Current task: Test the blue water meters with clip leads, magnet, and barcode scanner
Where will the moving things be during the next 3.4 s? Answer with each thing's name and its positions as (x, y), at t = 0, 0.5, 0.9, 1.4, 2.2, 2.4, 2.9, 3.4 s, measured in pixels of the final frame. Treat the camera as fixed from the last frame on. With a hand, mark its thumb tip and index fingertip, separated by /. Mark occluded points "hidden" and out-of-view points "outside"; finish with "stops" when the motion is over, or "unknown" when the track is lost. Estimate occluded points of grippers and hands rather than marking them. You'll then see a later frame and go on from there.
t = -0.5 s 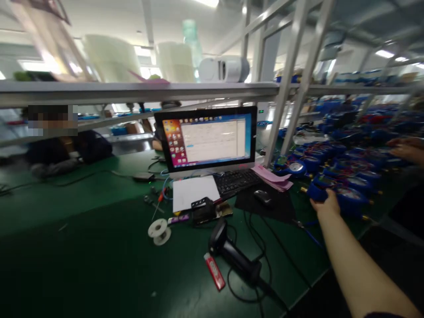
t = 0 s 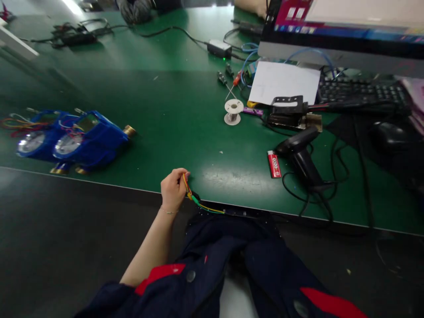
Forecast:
blue water meter with exposed LCD board: outside (298, 164) (218, 153) (213, 159) (213, 158) (213, 158) (213, 158) (216, 150)
orange, yellow and green test leads: (192, 197) (190, 198) (188, 196) (212, 192) (208, 193) (207, 193) (207, 195) (217, 188)
left hand: (187, 174)/(186, 174) (186, 176)/(187, 176) (183, 176)/(185, 177) (210, 187)/(215, 183) (207, 187)/(215, 181) (206, 187)/(215, 182) (208, 186)/(216, 182) (215, 173)/(224, 169)

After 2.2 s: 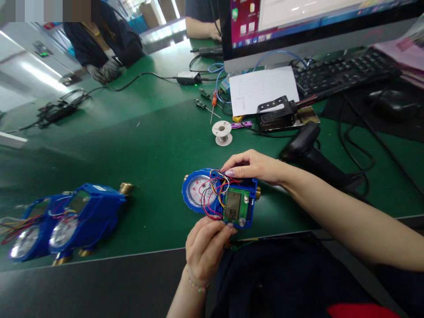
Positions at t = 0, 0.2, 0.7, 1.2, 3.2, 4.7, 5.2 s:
blue water meter with exposed LCD board: (221, 196) (220, 196) (219, 197) (219, 186) (217, 177) stops
orange, yellow and green test leads: (229, 242) (228, 243) (229, 245) (238, 234) hidden (260, 250) (239, 243)
purple lighter: (241, 125) (241, 125) (241, 125) (241, 125) (293, 180) (268, 225) (260, 155)
left hand: (226, 232)/(233, 227) (224, 231)/(233, 227) (226, 229)/(234, 227) (229, 213)/(237, 209) unknown
right hand: (226, 175)/(221, 175) (226, 176)/(221, 175) (226, 176)/(220, 176) (219, 162)/(218, 167) (286, 172)/(270, 177) (253, 204)/(273, 239) (263, 162)/(259, 150)

